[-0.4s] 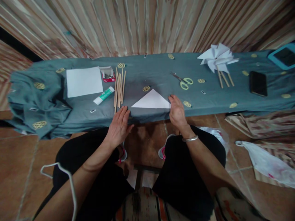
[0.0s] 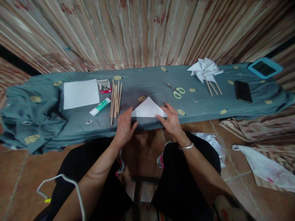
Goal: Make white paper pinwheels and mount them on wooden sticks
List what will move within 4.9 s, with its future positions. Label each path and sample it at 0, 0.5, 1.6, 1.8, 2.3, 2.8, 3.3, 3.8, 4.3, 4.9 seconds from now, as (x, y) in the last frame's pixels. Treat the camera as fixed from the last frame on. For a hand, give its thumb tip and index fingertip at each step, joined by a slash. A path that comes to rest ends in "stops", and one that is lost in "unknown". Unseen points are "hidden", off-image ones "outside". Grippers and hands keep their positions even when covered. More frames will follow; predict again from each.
creased white paper square: (149, 109) (149, 106) (151, 106) (150, 102) (139, 101) (132, 78) (131, 75) (134, 77) (137, 78) (136, 79)
green-handled scissors: (176, 91) (176, 91) (176, 91) (176, 91) (174, 91) (169, 100) (159, 108) (157, 112) stops
left hand: (137, 121)/(133, 107) (143, 111)/(140, 100) (142, 107)/(143, 108) (144, 103)/(143, 105) (138, 107)/(133, 105) (126, 86)/(122, 83) (125, 81)/(122, 80) (129, 85)/(125, 83) (132, 86)/(127, 85) (130, 87)/(127, 85)
right hand: (156, 115)/(159, 108) (162, 106)/(162, 107) (156, 108)/(167, 94) (158, 104)/(165, 95) (176, 91)/(175, 88) (171, 102)/(171, 98) (159, 111)/(153, 106) (159, 116)/(151, 111) stops

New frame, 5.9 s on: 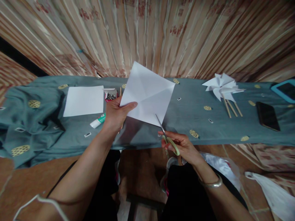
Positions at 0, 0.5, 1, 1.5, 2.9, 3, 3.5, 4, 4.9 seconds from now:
creased white paper square: (147, 96) (148, 95) (151, 98) (152, 101) (156, 105) stops
left hand: (138, 103)/(135, 99) (138, 103)/(135, 99) (141, 106)/(138, 101) (143, 108)/(139, 103) (147, 111)/(143, 106) (147, 111)/(143, 105) (148, 112)/(144, 106) (148, 112)/(143, 106) (146, 110)/(142, 105)
right hand: (164, 146)/(158, 133) (163, 146)/(158, 133) (163, 145)/(159, 133) (163, 145)/(159, 133) (164, 143)/(161, 139) (164, 143)/(161, 137) stops

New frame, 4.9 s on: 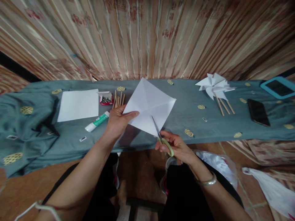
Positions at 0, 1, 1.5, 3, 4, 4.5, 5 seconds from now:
creased white paper square: (149, 108) (159, 121) (164, 108) (141, 93) (148, 98) stops
green-handled scissors: (160, 138) (186, 119) (192, 114) (155, 141) (158, 139) stops
left hand: (140, 113)/(136, 108) (146, 117)/(140, 103) (154, 123)/(149, 120) (142, 107)/(135, 105) (147, 111)/(140, 112) (145, 111)/(138, 104) (144, 111)/(137, 106)
right hand: (159, 148)/(154, 139) (175, 127)/(178, 115) (178, 120)/(182, 114) (148, 150)/(147, 145) (152, 146)/(149, 143) (151, 148)/(149, 143) (149, 152)/(150, 143)

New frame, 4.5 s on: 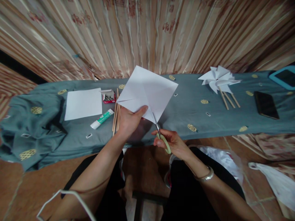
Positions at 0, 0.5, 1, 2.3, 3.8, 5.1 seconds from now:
creased white paper square: (147, 93) (147, 94) (145, 94) (150, 98) (154, 103) (147, 99)
left hand: (147, 106)/(140, 100) (146, 107)/(139, 102) (145, 106)/(136, 98) (150, 110)/(144, 101) (154, 114)/(149, 117) (148, 109)/(141, 105)

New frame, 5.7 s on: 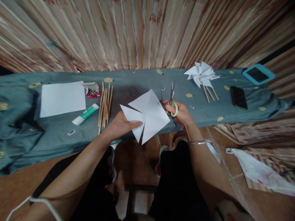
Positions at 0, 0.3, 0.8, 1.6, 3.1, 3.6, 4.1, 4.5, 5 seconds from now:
creased white paper square: (146, 115) (145, 111) (142, 93) hidden (129, 87) (131, 86) (142, 85) (153, 85) (154, 85)
green-handled scissors: (171, 102) (168, 102) (167, 101) (150, 124) (148, 123) (150, 123) (157, 124) (163, 125) (164, 126)
left hand: (142, 124)/(139, 117) (141, 116)/(138, 115) (147, 108)/(143, 107) unknown
right hand: (165, 105)/(163, 103) (159, 108)/(160, 103) (156, 100)/(159, 99) (148, 130)/(142, 128) (144, 132)/(143, 129) (145, 131)/(144, 128) (152, 134)/(149, 128) (158, 135)/(155, 128) (158, 134)/(156, 129)

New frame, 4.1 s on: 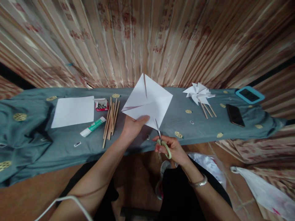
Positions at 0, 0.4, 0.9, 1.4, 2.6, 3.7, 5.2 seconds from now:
creased white paper square: (148, 103) (157, 104) (159, 103) (160, 106) (160, 111) (159, 112) (133, 114)
green-handled scissors: (160, 139) (166, 140) (167, 141) (167, 140) (166, 139) (166, 138) (182, 131)
left hand: (150, 116)/(145, 111) (157, 118)/(154, 114) (159, 117)/(155, 113) (159, 120)/(158, 117) (159, 124)/(156, 121) (159, 125)/(155, 123) (135, 123)/(131, 116)
right hand: (156, 149)/(153, 142) (161, 150)/(158, 143) (161, 149)/(159, 143) (161, 147)/(159, 142) (157, 146)/(157, 143) (156, 145)/(156, 132) (171, 139)/(172, 129)

